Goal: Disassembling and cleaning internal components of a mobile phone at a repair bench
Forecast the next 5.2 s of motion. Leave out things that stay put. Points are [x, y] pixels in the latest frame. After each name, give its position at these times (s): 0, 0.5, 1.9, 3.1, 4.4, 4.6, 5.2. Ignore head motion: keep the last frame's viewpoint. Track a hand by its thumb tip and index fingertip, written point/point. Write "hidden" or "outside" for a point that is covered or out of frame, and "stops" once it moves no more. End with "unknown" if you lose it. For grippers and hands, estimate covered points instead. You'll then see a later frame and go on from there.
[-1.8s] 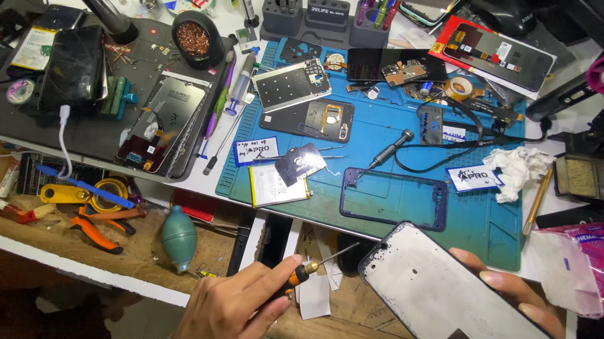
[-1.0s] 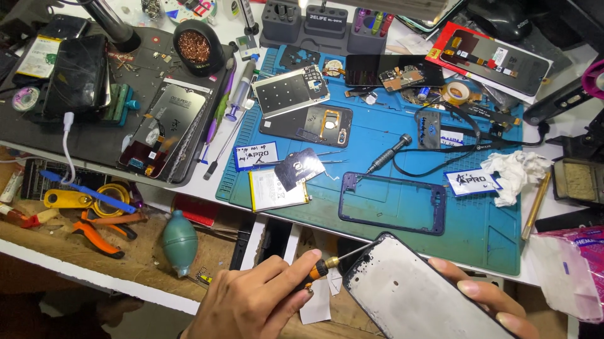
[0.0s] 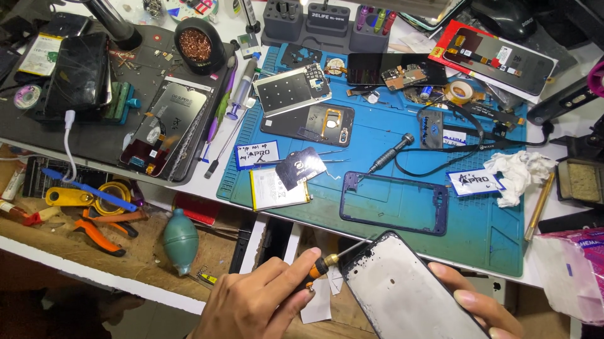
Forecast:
right hand: [460, 327]/[457, 291] outside/[454, 305] [494, 333]/[459, 301] outside/[483, 314] [481, 336]/[465, 300] [478, 335]/[462, 300] outside/[494, 321]

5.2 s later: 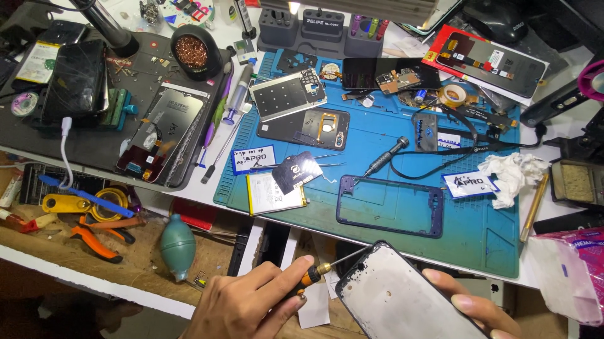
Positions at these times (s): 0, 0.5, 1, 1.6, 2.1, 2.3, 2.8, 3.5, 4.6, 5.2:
orange and black rotary tool: [302, 282] [303, 281] [304, 282] [303, 280] [302, 279] [261, 249] [222, 259] [230, 331] [301, 291] [304, 281]
phone midframe with orange flex cable: [410, 310] [409, 309] [410, 310] [414, 311] [423, 309] [469, 303] [498, 244] [490, 258] [487, 246] [470, 232]
left hand: [300, 296]/[307, 256] [300, 297]/[307, 258] [299, 297]/[308, 258] [298, 294]/[307, 255] [298, 292]/[307, 255] [270, 258]/[275, 217] [208, 250]/[233, 211] outside/[214, 249] [312, 320]/[311, 277] [312, 309]/[309, 268]
right hand: outside/[489, 320] [467, 334]/[459, 298] outside/[496, 320] [476, 338]/[462, 298] outside/[506, 308] outside/[514, 276] [549, 251]/[479, 188] [544, 248]/[449, 182] [449, 234]/[511, 210] [443, 213]/[502, 212]

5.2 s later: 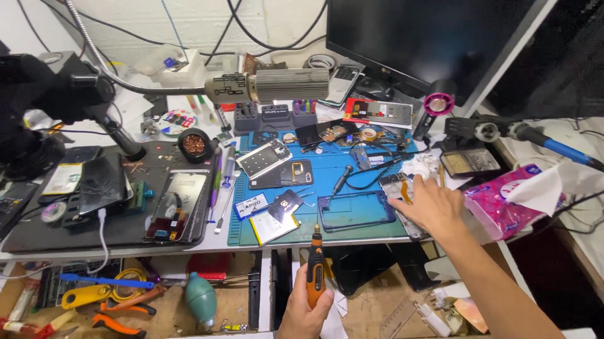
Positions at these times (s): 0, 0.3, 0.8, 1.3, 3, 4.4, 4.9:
orange and black rotary tool: [316, 273] [341, 255] [363, 262] [346, 270] [234, 294] [182, 274] hidden
left hand: [328, 287]/[317, 266] [352, 265]/[348, 251] [368, 281]/[362, 259] [357, 283]/[348, 264] [220, 326]/[240, 298] [163, 292]/[184, 266] [321, 232]/[335, 225]
right hand: [388, 199]/[421, 188] [345, 198]/[326, 203] [374, 198]/[362, 208] [433, 181]/[412, 184] [412, 180]/[406, 168] [431, 194]/[438, 176] [458, 195]/[476, 174]

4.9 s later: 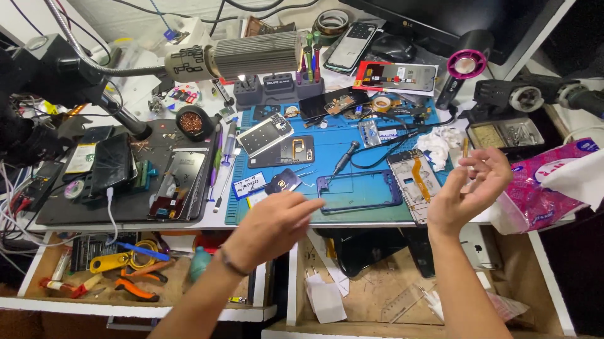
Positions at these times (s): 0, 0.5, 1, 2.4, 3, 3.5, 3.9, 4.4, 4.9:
left hand: [303, 213]/[319, 207] [325, 214]/[337, 204] [395, 244]/[411, 243] [376, 237]/[391, 232] [374, 235]/[390, 226] [376, 234]/[391, 223] [375, 136]/[387, 109] [336, 181]/[344, 174] [266, 148]/[266, 124]
right hand: [464, 175]/[487, 151] [464, 174]/[477, 169] [393, 191]/[433, 146] [398, 201]/[430, 153] [408, 180]/[443, 144] [445, 159]/[469, 136] [407, 189]/[427, 178] [421, 192]/[441, 181] [451, 182]/[477, 175]

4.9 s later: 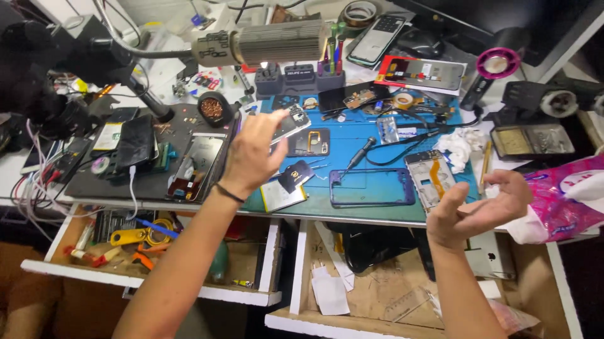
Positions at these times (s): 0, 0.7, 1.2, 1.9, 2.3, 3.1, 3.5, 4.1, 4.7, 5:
phone midframe with orange flex cable: [435, 182] [435, 182] [435, 182] [435, 182] [433, 188] [396, 211] [372, 225] [421, 236] [414, 243] [390, 240]
phone motherboard with copper shields: [360, 98] [360, 98] [356, 99] [374, 199] [366, 217] [342, 168] [309, 168] [331, 171] [275, 180] [276, 198]
left hand: [284, 137]/[286, 113] [359, 109]/[346, 69] [353, 113]/[343, 99] [366, 216]/[363, 186] [362, 233]/[355, 203] [352, 193]/[346, 157] [319, 192]/[325, 164] [325, 190]/[327, 162] [269, 188]/[268, 173] [271, 206]/[266, 198]
right hand: [468, 185]/[497, 179] [460, 188]/[499, 178] [484, 180]/[523, 170] [473, 169]/[500, 146] [417, 208]/[454, 180] [406, 246]/[415, 212] [386, 255]/[377, 222] [440, 276]/[436, 241] [435, 278]/[434, 244] [408, 273]/[408, 242]

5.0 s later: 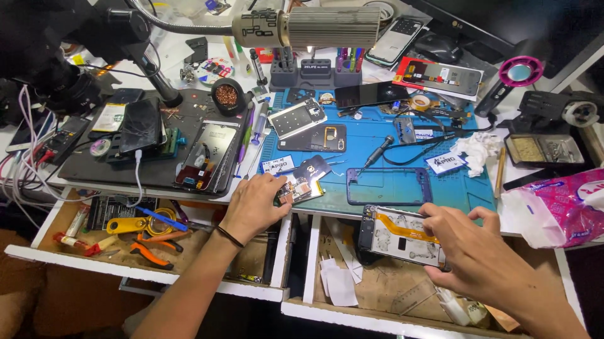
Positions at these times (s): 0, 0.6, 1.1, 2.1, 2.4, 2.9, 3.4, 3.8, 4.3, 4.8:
phone midframe with orange flex cable: [409, 237] [408, 236] [404, 232] [398, 196] [407, 201] [395, 214] [397, 217] [396, 220] [390, 226] [396, 233]
phone motherboard with copper shields: [293, 190] [297, 190] [300, 189] [295, 189] [295, 189] [295, 189] [299, 190] [296, 176] [380, 182] [365, 157]
left hand: [287, 198]/[281, 189] [292, 205]/[291, 163] [298, 207]/[294, 148] [399, 244]/[340, 170] [343, 230]/[305, 165] [295, 207]/[273, 151] [295, 199]/[275, 145] [285, 195]/[247, 138] [355, 204]/[331, 141] [330, 192]/[275, 124]
right hand: [428, 270]/[432, 238] [430, 269]/[432, 238] [429, 265]/[426, 231] [405, 230]/[381, 161] [435, 207]/[378, 179] [442, 199]/[359, 198] [440, 200]/[358, 201] [439, 203]/[356, 206] [429, 207]/[349, 212] [435, 212]/[352, 227]

